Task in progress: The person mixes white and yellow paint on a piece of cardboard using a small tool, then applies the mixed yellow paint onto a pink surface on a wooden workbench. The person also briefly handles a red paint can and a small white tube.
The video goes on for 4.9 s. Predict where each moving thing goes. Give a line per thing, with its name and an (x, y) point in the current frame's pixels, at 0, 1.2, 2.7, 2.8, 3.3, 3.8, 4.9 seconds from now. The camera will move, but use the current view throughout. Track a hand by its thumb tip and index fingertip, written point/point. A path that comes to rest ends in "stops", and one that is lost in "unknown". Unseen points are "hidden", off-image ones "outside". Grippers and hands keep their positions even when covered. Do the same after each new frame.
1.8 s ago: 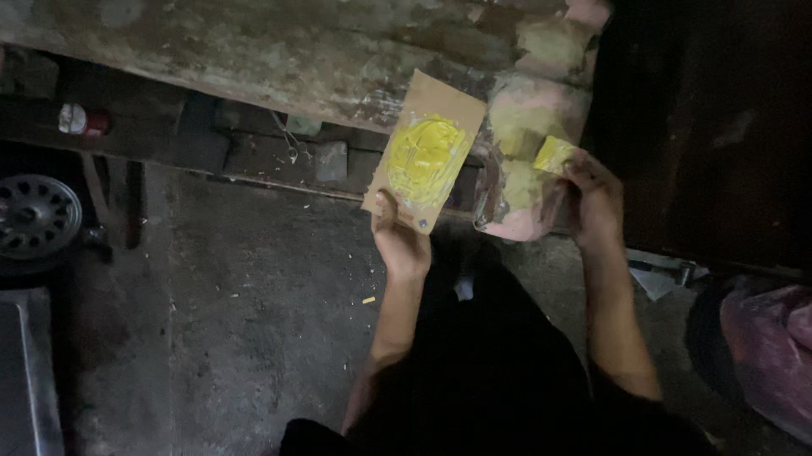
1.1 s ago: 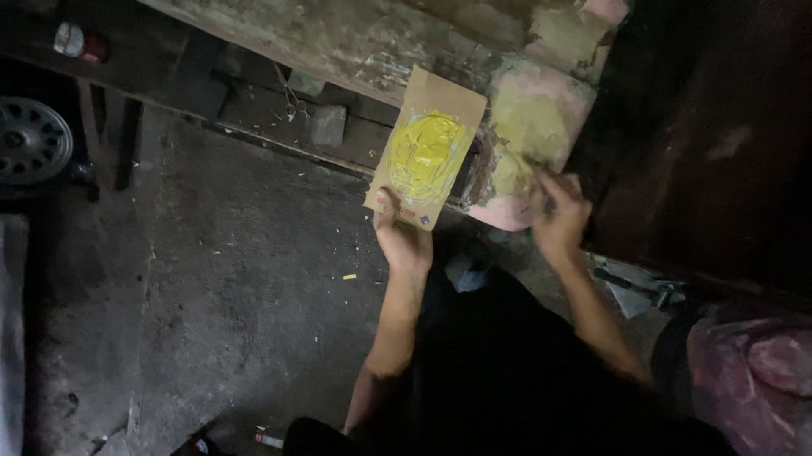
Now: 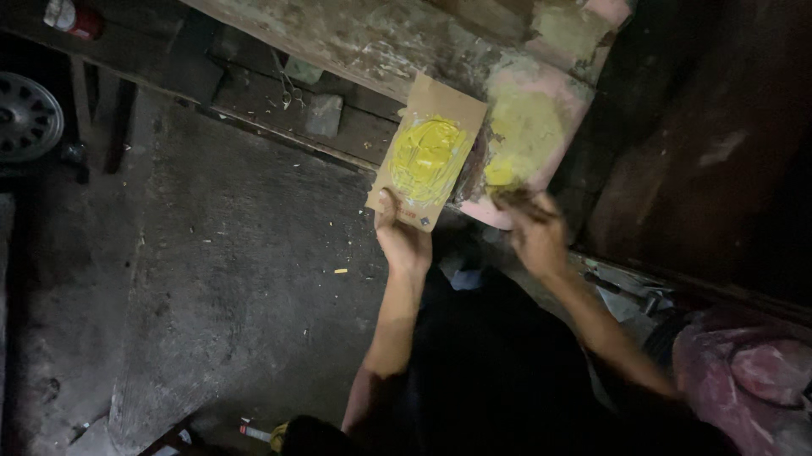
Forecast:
cardboard palette with yellow paint: (426, 152) (426, 159) (470, 165) (472, 166) (477, 166) (476, 170) (430, 161)
small flat spreader: (507, 196) (531, 181) (523, 174) (517, 180) (507, 194) (495, 204) (531, 187)
left hand: (382, 193)/(394, 170) (381, 198)/(393, 176) (418, 203)/(435, 189) (419, 201)/(438, 189) (426, 197)/(444, 188) (425, 196)/(442, 182) (386, 194)/(398, 179)
right hand: (519, 222)/(499, 192) (538, 188)/(540, 194) (535, 181)/(537, 172) (528, 185)/(531, 177) (515, 197)/(514, 187) (508, 208)/(509, 190) (541, 193)/(542, 180)

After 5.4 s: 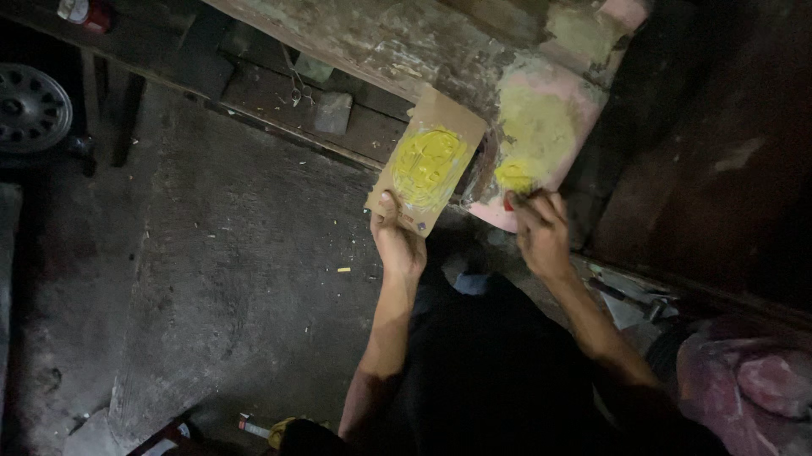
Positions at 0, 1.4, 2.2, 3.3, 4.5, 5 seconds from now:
cardboard palette with yellow paint: (426, 161) (444, 152) (441, 152) (429, 158) stops
small flat spreader: (518, 194) (508, 202) (503, 199) (518, 191) (528, 176) (502, 191)
right hand: (518, 212)/(509, 192) (520, 228)/(504, 209) (515, 219)/(499, 207) (526, 203)/(519, 197) (519, 193)/(523, 191) (503, 220)/(494, 199)

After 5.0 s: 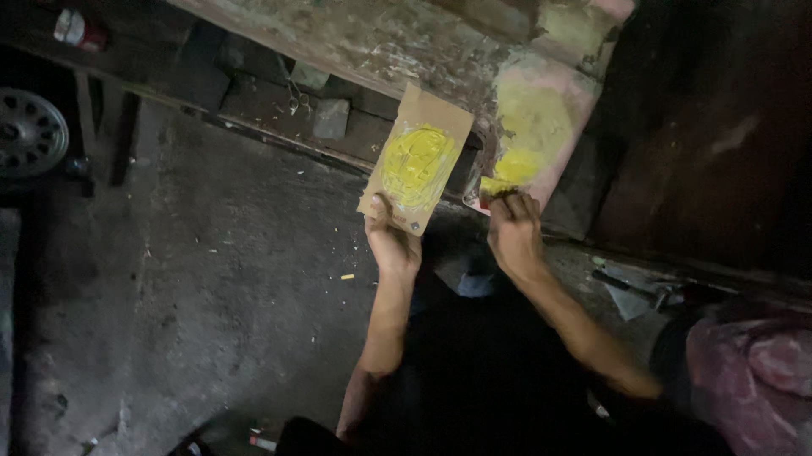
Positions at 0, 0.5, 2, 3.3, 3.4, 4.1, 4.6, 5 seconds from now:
small flat spreader: (496, 190) (545, 207) (541, 198) (531, 218) (539, 208) (515, 196) (520, 212) (503, 211)
right hand: (499, 218)/(489, 199) (544, 234)/(545, 213) (552, 214)/(544, 203) (546, 234)/(525, 226) (559, 220)/(542, 212) (520, 212)/(512, 202) (534, 223)/(521, 218) (504, 215)/(494, 211)

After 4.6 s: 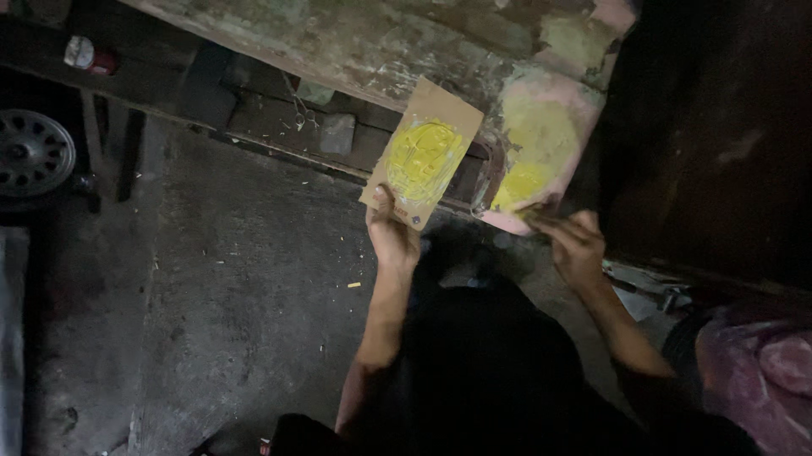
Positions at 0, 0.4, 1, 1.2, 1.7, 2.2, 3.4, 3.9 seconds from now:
cardboard palette with yellow paint: (422, 153) (422, 153) (437, 151) (439, 150) (463, 147) (525, 163) (534, 162) (532, 167)
small flat spreader: (533, 213) (515, 211) (513, 205) (525, 210) (527, 218) (612, 160) (522, 209) (579, 194)
left hand: (378, 188)/(387, 170) (378, 188)/(388, 172) (392, 187)/(403, 170) (395, 186)/(404, 169) (414, 183)/(424, 162) (464, 188)/(480, 167) (466, 187)/(485, 173) (466, 187)/(486, 170)
right hand: (546, 223)/(533, 218) (515, 216)/(505, 212) (512, 215)/(506, 203) (531, 220)/(524, 218) (532, 232)/(523, 229) (631, 160)/(627, 155) (542, 208)/(538, 195) (599, 195)/(602, 180)

